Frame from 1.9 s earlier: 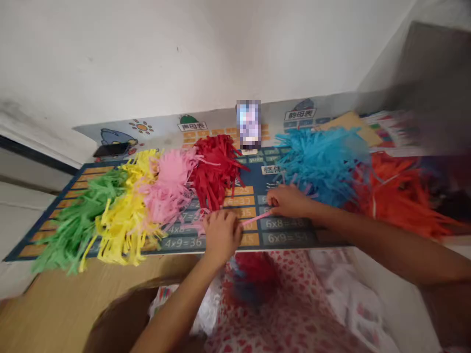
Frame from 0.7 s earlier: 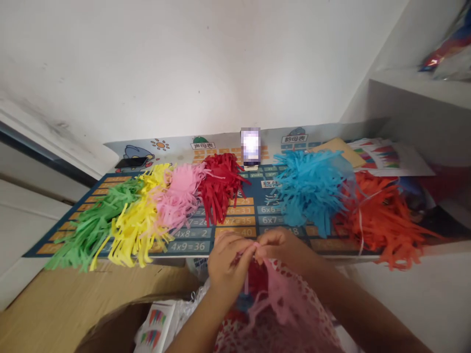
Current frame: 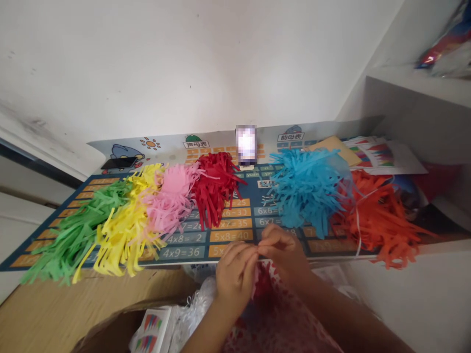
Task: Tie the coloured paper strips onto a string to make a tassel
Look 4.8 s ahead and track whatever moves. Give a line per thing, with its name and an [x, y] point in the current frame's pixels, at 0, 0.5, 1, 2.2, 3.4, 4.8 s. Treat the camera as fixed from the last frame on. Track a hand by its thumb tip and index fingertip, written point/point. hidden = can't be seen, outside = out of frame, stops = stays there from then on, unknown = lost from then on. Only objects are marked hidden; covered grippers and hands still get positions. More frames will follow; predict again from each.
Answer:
pink fringed paper tassel: [268, 275] [238, 273] [240, 269] [253, 256] [250, 219] [249, 222]
left hand: [253, 254]/[262, 253] [229, 232]/[229, 247] [239, 239]/[242, 252] [250, 248]/[255, 248] [258, 193]/[257, 194] [255, 194]/[255, 197]
right hand: [257, 250]/[261, 253] [252, 157]/[257, 143] [259, 150]/[259, 155] [257, 246]/[256, 246] [260, 196]/[256, 185] [260, 195]/[260, 190]

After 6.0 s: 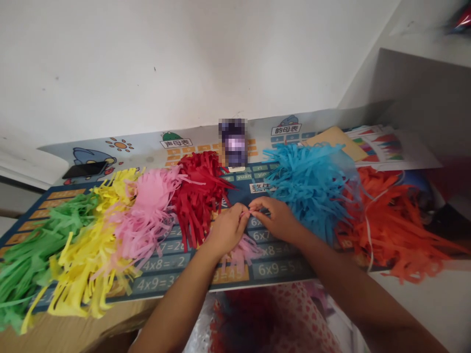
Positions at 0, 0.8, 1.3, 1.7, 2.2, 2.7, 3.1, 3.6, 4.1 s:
left hand: [248, 213]/[249, 217] [252, 216]/[249, 211] [249, 213]/[249, 212] [247, 208]/[243, 209] [250, 211]/[248, 209] [248, 211]/[249, 212] [248, 211]/[248, 211] [247, 211]/[248, 213] [250, 215]/[250, 216]

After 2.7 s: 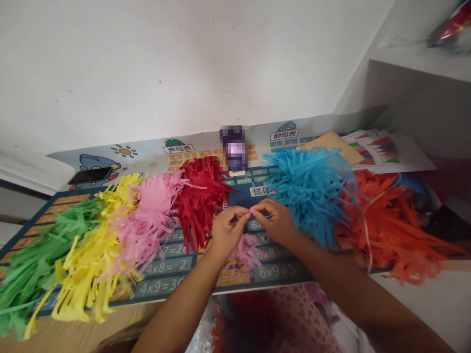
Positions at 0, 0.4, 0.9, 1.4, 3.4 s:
pink fringed paper tassel: [246, 245] [246, 245] [245, 244] [248, 246] [234, 303]
left hand: [248, 214]/[249, 215] [249, 214]/[249, 214] [248, 213]/[248, 216] [251, 217]/[251, 218] [223, 276]/[222, 264]
right hand: [255, 210]/[251, 214] [254, 211]/[251, 214] [253, 212]/[250, 214] [255, 211]/[252, 214] [397, 150]/[387, 156]

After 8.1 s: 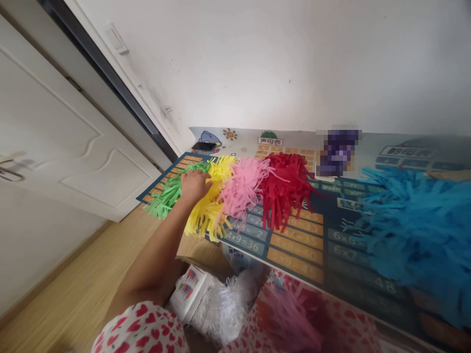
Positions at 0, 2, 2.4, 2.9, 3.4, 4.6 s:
left hand: [211, 182]/[210, 181] [212, 190]/[206, 190] [216, 195]/[207, 195] [216, 196]/[207, 195] [216, 197]/[207, 196] [212, 188]/[205, 191]

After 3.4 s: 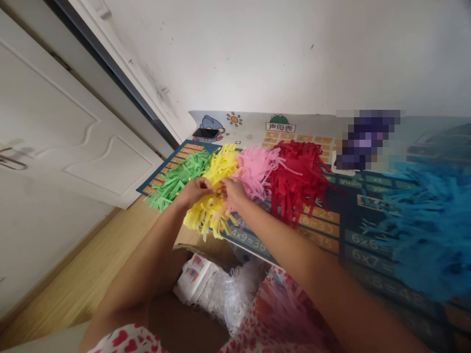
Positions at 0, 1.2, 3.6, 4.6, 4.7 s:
yellow fringed paper sheet: [216, 191] [215, 186] [312, 215] [322, 243] [323, 244]
left hand: [219, 192]/[209, 189] [215, 182]/[207, 184] [303, 230]/[310, 224] [283, 247]/[285, 226] [298, 256]/[300, 234]
right hand: [222, 179]/[221, 181] [222, 183]/[223, 184] [386, 216]/[390, 198] [367, 273]/[357, 270] [364, 274]/[356, 269]

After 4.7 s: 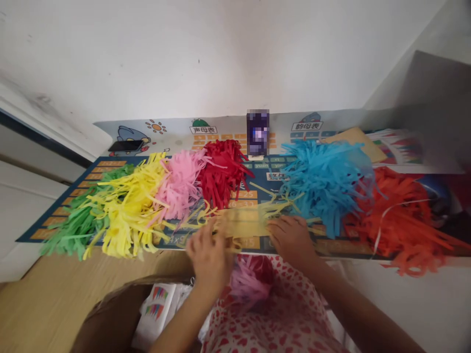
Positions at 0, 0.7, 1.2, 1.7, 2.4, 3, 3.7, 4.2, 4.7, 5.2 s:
left hand: [227, 238]/[226, 220] [228, 223]/[228, 224] [231, 216]/[226, 223] [232, 216]/[226, 220] [237, 228]/[235, 229] [232, 222]/[231, 225] [229, 214]/[225, 223] [229, 215]/[224, 222] [236, 221]/[237, 220] [240, 222]/[234, 219]
right hand: [271, 230]/[267, 230] [262, 212]/[266, 218] [261, 213]/[270, 217] [261, 213]/[269, 216] [254, 230]/[254, 231] [256, 215]/[255, 216] [257, 210]/[262, 214] [256, 209]/[262, 212] [249, 216]/[250, 220] [255, 216]/[257, 217]

